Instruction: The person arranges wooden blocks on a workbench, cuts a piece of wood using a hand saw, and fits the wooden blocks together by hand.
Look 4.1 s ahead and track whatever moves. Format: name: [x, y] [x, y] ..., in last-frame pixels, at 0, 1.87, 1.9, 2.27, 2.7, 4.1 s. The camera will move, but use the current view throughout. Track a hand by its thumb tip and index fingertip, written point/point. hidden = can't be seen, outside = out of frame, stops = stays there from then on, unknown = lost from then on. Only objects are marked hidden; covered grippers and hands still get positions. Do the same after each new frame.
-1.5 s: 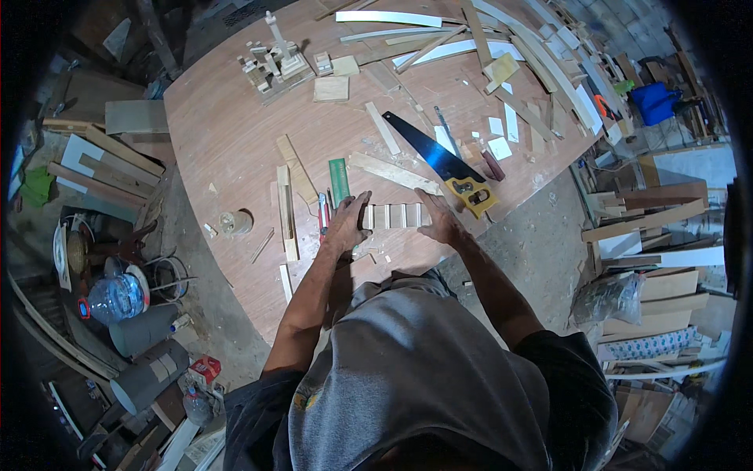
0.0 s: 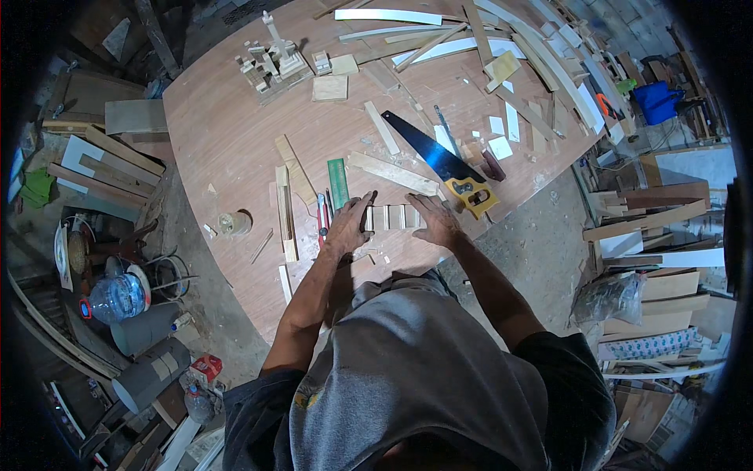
left hand: [370, 236]/[369, 192] [384, 233]/[386, 189] [384, 233]/[386, 189] [383, 234]/[386, 190] [384, 237]/[386, 190] [342, 215]/[340, 204]
right hand: [418, 233]/[409, 195] [406, 232]/[395, 197] [405, 231]/[395, 197] [404, 232]/[395, 197] [405, 232]/[395, 197] [420, 234]/[427, 217]

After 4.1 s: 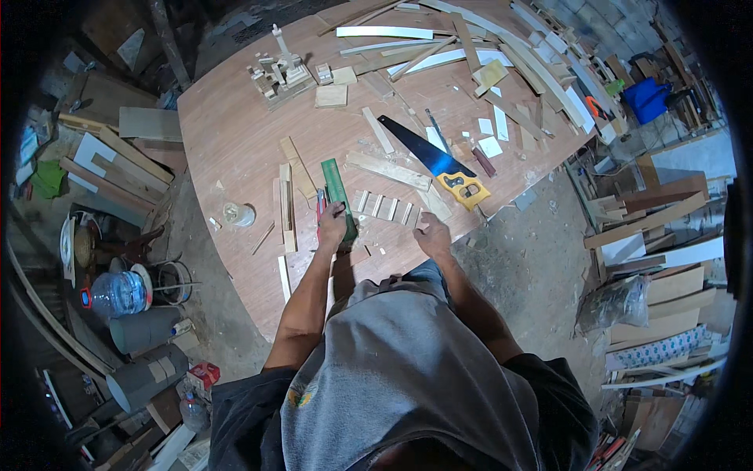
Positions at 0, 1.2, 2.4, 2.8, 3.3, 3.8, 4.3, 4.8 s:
left hand: [342, 213]/[340, 203] [322, 272]/[315, 264] [359, 220]/[371, 186] [356, 215]/[369, 185] [354, 217]/[366, 186] [356, 218]/[365, 186] [359, 219]/[366, 184] [295, 242]/[289, 233]
right hand: [416, 230]/[423, 215] [412, 230]/[417, 202] [442, 251]/[458, 216] [449, 271]/[466, 239] [448, 259]/[460, 228] [444, 256]/[456, 225] [448, 262]/[460, 230] [457, 273]/[468, 248]

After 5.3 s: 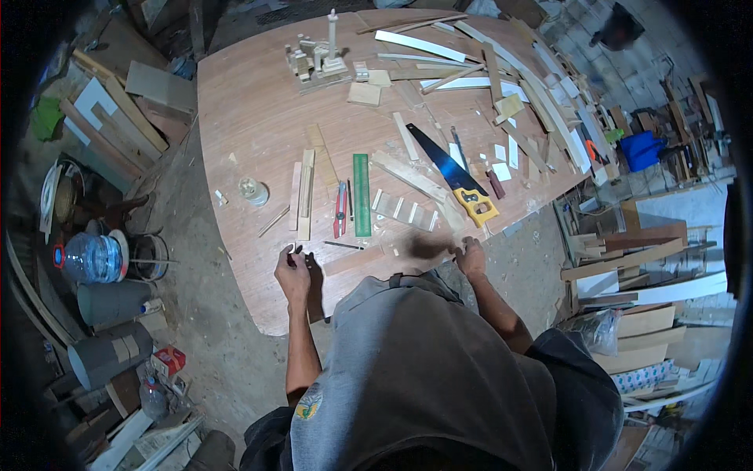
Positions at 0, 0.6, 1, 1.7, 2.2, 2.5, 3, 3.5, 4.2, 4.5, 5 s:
pale grained wooden board: [405, 210] [405, 210] [405, 210] [405, 210] [405, 210] [405, 210] [405, 210] [405, 210] [405, 210] [405, 210] [413, 195]
smooth tan wooden board: [453, 215] [451, 212] [464, 209] [455, 204] [414, 191] [395, 197] [381, 195] [387, 205] [388, 217] stops
small wooden block: [433, 221] [433, 221] [433, 221] [433, 221] [433, 221] [433, 221] [433, 221] [433, 221] [433, 221] [433, 221] [420, 182]
left hand: [298, 253]/[292, 246] [331, 257]/[322, 250] [369, 251]/[359, 245] [361, 219]/[351, 214] [354, 206]/[347, 201] [370, 213]/[372, 187] [377, 212]/[381, 193] [381, 217]/[378, 198] [384, 210]/[373, 204] stops
right hand: [456, 251]/[463, 239] [445, 230]/[451, 211] [471, 213]/[460, 215] [455, 221]/[456, 210] [421, 206]/[419, 184] [406, 214]/[405, 192] [383, 209]/[387, 186] [396, 213]/[400, 199] [389, 236]/[397, 226] [391, 233]/[398, 221] [398, 206]/[404, 187]

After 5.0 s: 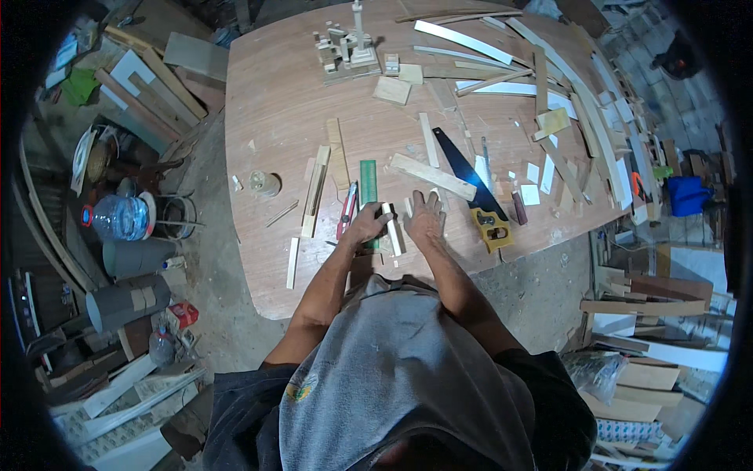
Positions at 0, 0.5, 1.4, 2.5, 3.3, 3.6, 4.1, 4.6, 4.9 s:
pale grained wooden board: [424, 207] [444, 206] [426, 227] [428, 213] [434, 202] [427, 201] [422, 197] [436, 185] [437, 155]
smooth tan wooden board: [393, 230] [402, 228] [408, 227] [405, 228] [392, 222] [395, 227] [399, 228] [405, 214] [414, 195]
small wooden block: [408, 207] hidden hidden hidden [442, 257] [442, 257] [442, 257] hidden hidden
small wooden block: [435, 194] [443, 214] [455, 247] [455, 247] [455, 247] [455, 247] [455, 247] hidden hidden
left hand: [391, 216]/[386, 209] [398, 214]/[390, 219] [392, 221]/[386, 206] [396, 216]/[390, 202] [385, 218]/[383, 209] [389, 226]/[385, 224] [395, 232]/[389, 225] [398, 210]/[393, 199] [406, 199]/[403, 176]
right hand: [409, 214]/[420, 195] [439, 207]/[441, 189] [409, 234]/[417, 207] [421, 220]/[450, 206] [392, 236]/[411, 215] [399, 236]/[408, 220] [401, 238]/[412, 219] [397, 232]/[418, 199] [413, 218]/[429, 173]

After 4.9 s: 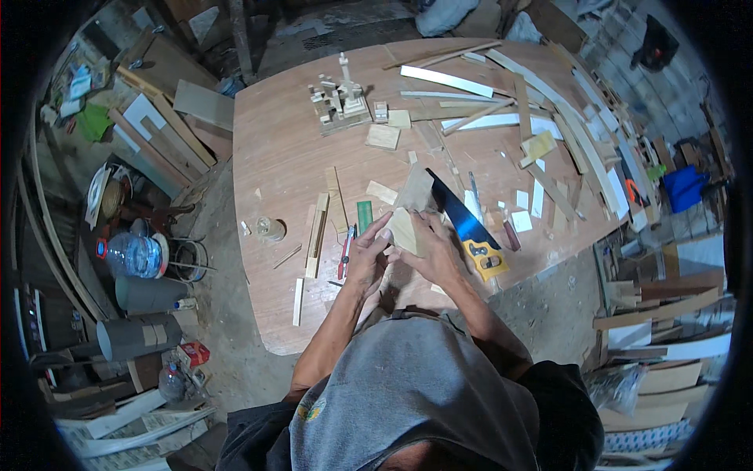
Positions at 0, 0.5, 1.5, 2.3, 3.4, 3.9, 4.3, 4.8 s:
pale grained wooden board: [414, 193] [406, 194] [420, 179] [427, 192] [434, 230] [433, 223] [420, 224] [358, 238]
smooth tan wooden board: [401, 232] [404, 228] [406, 238] [404, 255] [416, 273] [417, 263] [409, 272] [369, 280]
left hand: [394, 236]/[391, 215] [394, 239]/[385, 212] [401, 243]/[384, 217] [385, 243]/[375, 217] [390, 256]/[391, 250] [403, 259]/[400, 229] [390, 253]/[388, 227] [343, 266]/[337, 254]
right hand: [402, 253]/[414, 211] [402, 250]/[409, 201] [405, 256]/[404, 219] [401, 249]/[405, 228] [418, 263]/[416, 229] [414, 256]/[420, 219] [399, 256]/[398, 241] [416, 260]/[419, 258]

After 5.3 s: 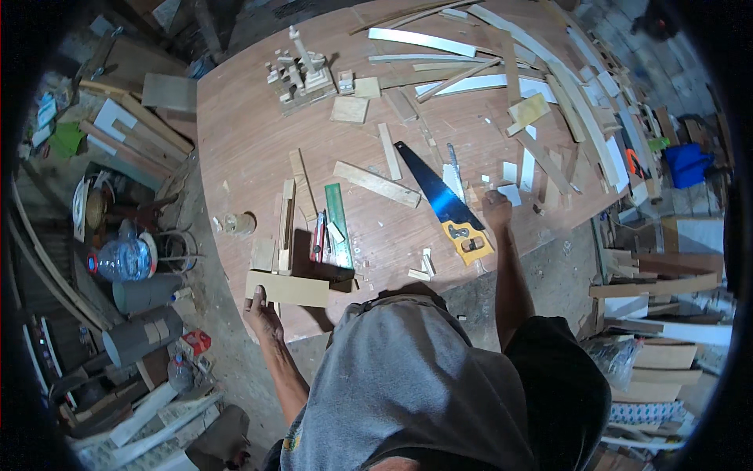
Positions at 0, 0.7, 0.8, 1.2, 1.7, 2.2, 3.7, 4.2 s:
pale grained wooden board: [262, 256] [254, 342] [257, 348] [250, 335] [268, 263] [302, 233] [345, 243] [393, 211]
smooth tan wooden board: [288, 290] [287, 361] [291, 369] [280, 356] [284, 305] [310, 280] [360, 281] [387, 254]
dark pencil: [302, 287] [302, 287] [302, 287] [292, 290] [188, 353] [230, 364] [273, 367] [403, 281]
left hand: [259, 288]/[256, 282] [262, 370]/[258, 366] [266, 376]/[262, 372] [255, 362]/[252, 357] [260, 301]/[255, 290] [284, 268]/[281, 253] [353, 264]/[343, 243] [368, 235]/[363, 221]
right hand: [484, 195]/[486, 196] [334, 243]/[332, 243] [335, 248]/[333, 246] [330, 269]/[331, 264] [281, 289]/[276, 279] [324, 279]/[317, 269] [367, 255]/[359, 233] [402, 264]/[408, 244]

